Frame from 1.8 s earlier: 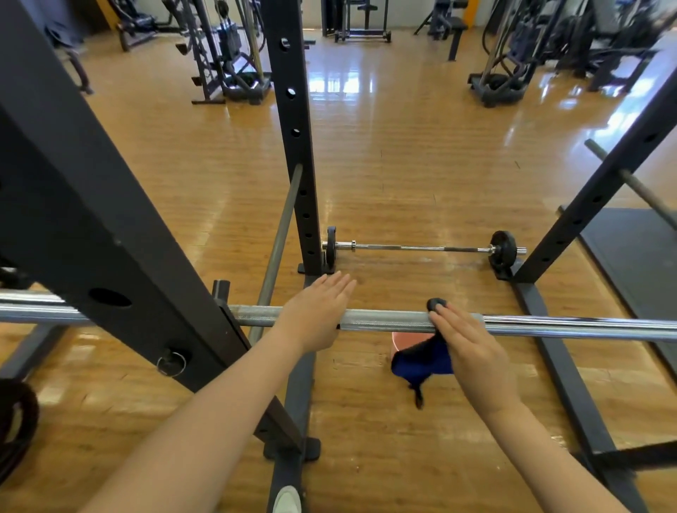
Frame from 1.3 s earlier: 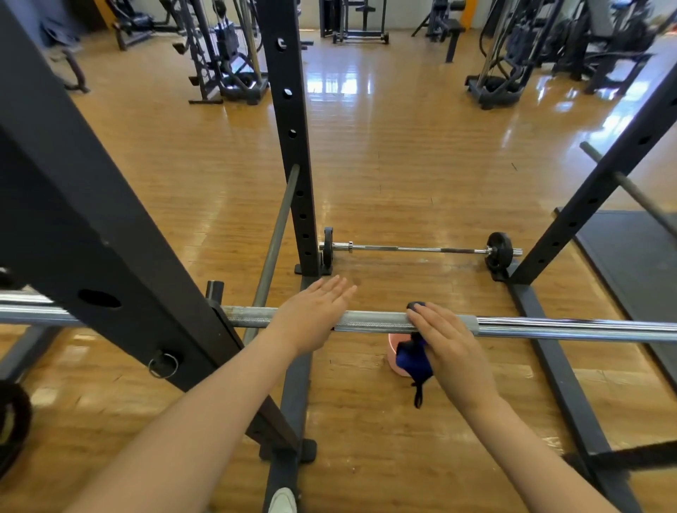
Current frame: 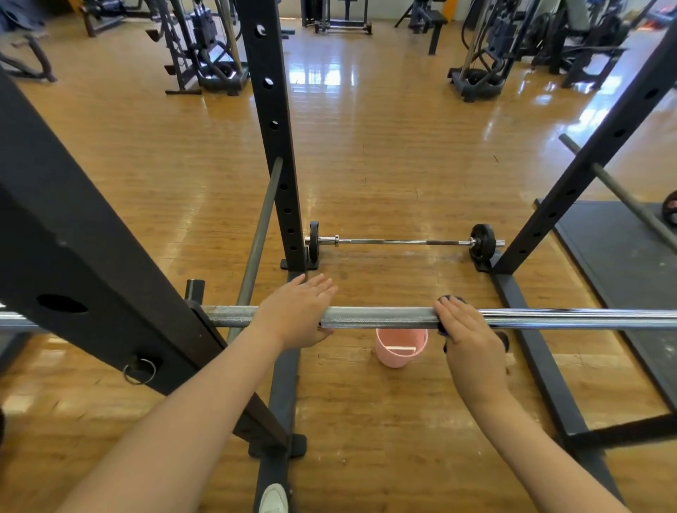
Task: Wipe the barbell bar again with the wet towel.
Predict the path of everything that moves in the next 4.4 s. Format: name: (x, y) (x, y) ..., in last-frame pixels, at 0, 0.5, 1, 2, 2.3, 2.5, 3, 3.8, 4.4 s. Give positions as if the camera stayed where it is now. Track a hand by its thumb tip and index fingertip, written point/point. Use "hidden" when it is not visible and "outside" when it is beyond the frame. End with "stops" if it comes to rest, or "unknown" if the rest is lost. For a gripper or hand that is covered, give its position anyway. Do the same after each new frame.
blue towel with black trim: (446, 330) (435, 344) (425, 345) (409, 345) (465, 365) (385, 350) (418, 331) (417, 333) (426, 349)
left hand: (340, 322)/(344, 275) (340, 321)/(342, 275) (338, 320)/(343, 275) (336, 318)/(343, 274) (332, 315)/(344, 274) (334, 314)/(345, 273) (328, 323)/(338, 279) (258, 316)/(288, 281) (270, 314)/(288, 278)
right hand: (448, 340)/(441, 306) (443, 336)/(439, 305) (447, 342)/(430, 305) (433, 329)/(421, 304) (393, 329)/(385, 308) (396, 322)/(386, 305) (409, 341)/(409, 306) (419, 342)/(410, 303) (446, 336)/(433, 300)

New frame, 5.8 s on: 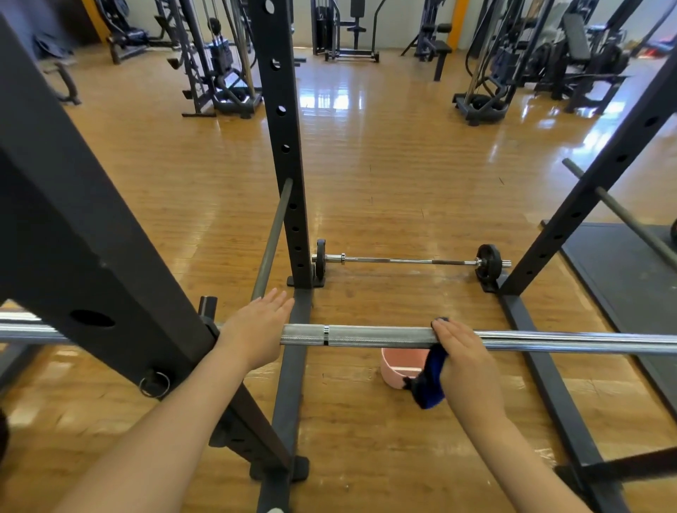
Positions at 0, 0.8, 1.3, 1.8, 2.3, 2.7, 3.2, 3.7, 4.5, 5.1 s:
blue towel with black trim: (428, 381) (400, 368) (396, 368) (402, 368) (400, 368) (433, 358) (426, 363) (462, 360) (398, 371) (378, 372)
left hand: (277, 327)/(297, 284) (277, 327)/(297, 283) (277, 325)/(298, 283) (277, 328)/(298, 286) (275, 329)/(295, 284) (269, 329)/(297, 294) (273, 329)/(297, 287) (275, 326)/(297, 286) (279, 328)/(308, 298) (277, 338)/(301, 301)
right hand: (449, 348)/(442, 324) (406, 366)/(392, 328) (418, 368)/(402, 331) (426, 350)/(413, 328) (415, 355)/(405, 327) (373, 358)/(371, 328) (368, 346)/(357, 325) (392, 340)/(384, 325) (410, 346)/(402, 320) (401, 355)/(389, 325)

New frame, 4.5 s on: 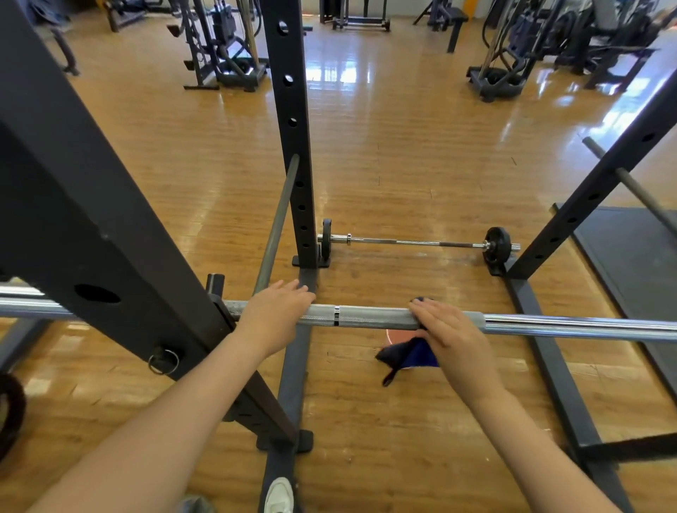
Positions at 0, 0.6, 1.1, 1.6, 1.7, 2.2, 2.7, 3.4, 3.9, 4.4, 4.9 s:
blue towel with black trim: (410, 353) (389, 354) (382, 351) (442, 359) (377, 354) (464, 363) (504, 355) (446, 328) (453, 352) (392, 349) (408, 355)
left hand: (288, 308)/(318, 278) (286, 318)/(310, 280) (290, 307)/(322, 279) (311, 314)/(320, 270) (309, 313)/(319, 269) (310, 313)/(321, 271) (287, 309)/(322, 276) (294, 311)/(319, 273) (293, 309)/(319, 271) stops
right hand: (423, 328)/(416, 302) (413, 337)/(402, 307) (386, 340)/(379, 303) (371, 337)/(361, 306) (389, 343)/(376, 309) (386, 329)/(380, 309) (433, 325)/(424, 310) (438, 335)/(430, 309) (450, 339)/(443, 306) (421, 354)/(399, 308) (422, 323)/(414, 286)

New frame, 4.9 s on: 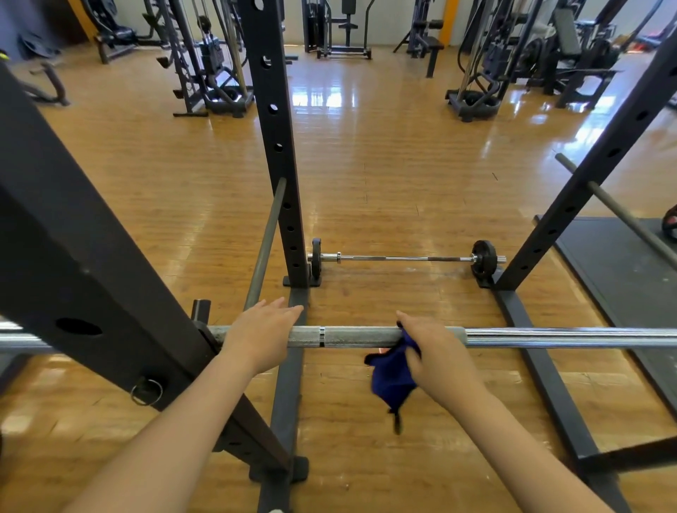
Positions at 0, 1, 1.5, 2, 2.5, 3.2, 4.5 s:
blue towel with black trim: (394, 372) (479, 364) (405, 373) (383, 370) (332, 371) (301, 360) (296, 362)
left hand: (283, 329)/(306, 290) (281, 329)/(304, 291) (283, 331)/(303, 293) (284, 330)/(303, 292) (284, 329)/(295, 290) (262, 329)/(278, 295) (260, 415)/(235, 350)
right hand: (407, 339)/(397, 303) (425, 352)/(428, 328) (451, 349)/(434, 324) (402, 348)/(392, 319) (338, 356)/(323, 322) (297, 358)/(304, 299) (313, 383)/(282, 342)

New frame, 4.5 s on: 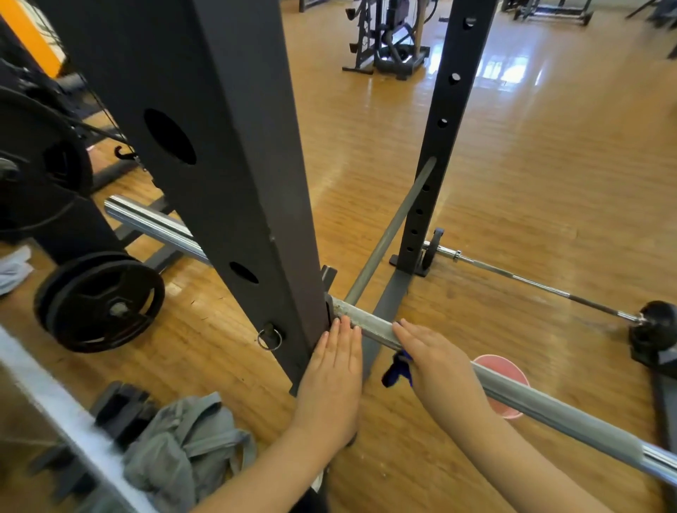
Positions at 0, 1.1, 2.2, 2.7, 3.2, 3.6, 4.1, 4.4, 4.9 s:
blue towel with black trim: (399, 369) (361, 347) (391, 374) (442, 386) (444, 400) (433, 399) (484, 405) (481, 392) (478, 406)
left hand: (348, 402)/(346, 331) (352, 399)/(345, 335) (354, 380)/(348, 323) (380, 347)/(389, 296) (381, 345)/(387, 291) (382, 342)/(398, 293) (389, 349)/(399, 295) (390, 351)/(400, 295) (396, 356)/(400, 297)
right hand: (408, 398)/(392, 343) (358, 326)/(347, 312) (396, 373)/(390, 337) (450, 393)/(446, 352) (470, 410)/(460, 359) (463, 400)/(453, 358) (514, 348)/(494, 324) (488, 406)/(492, 369) (518, 409)/(513, 380)

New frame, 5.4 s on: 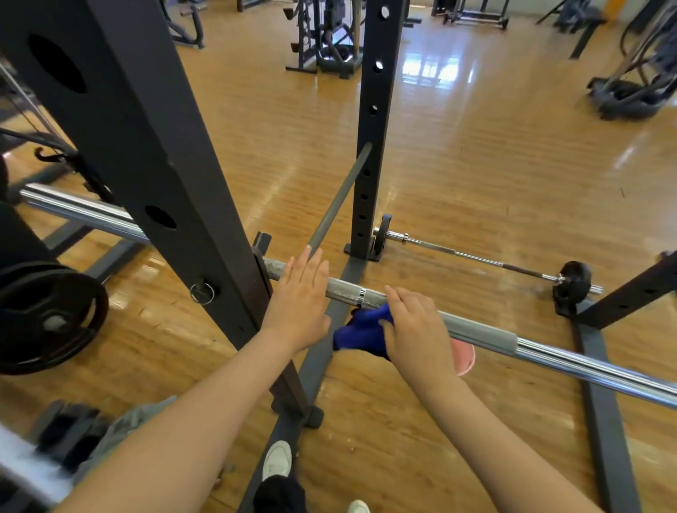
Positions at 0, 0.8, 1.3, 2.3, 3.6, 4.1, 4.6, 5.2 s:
blue towel with black trim: (366, 332) (389, 337) (353, 324) (487, 359) (359, 328) (348, 309) (316, 295) (294, 289)
left hand: (331, 305)/(326, 248) (328, 303)/(325, 246) (327, 303)/(325, 246) (326, 300)/(326, 245) (319, 319)/(303, 252) (298, 293)/(283, 246) (290, 302)/(273, 262) (278, 322)/(272, 294)
right hand: (384, 332)/(390, 295) (421, 349)/(412, 307) (373, 304)/(368, 281) (501, 373)/(491, 331) (343, 304)/(321, 267) (326, 285)/(292, 269) (300, 270)/(271, 264) (272, 260)/(235, 259)

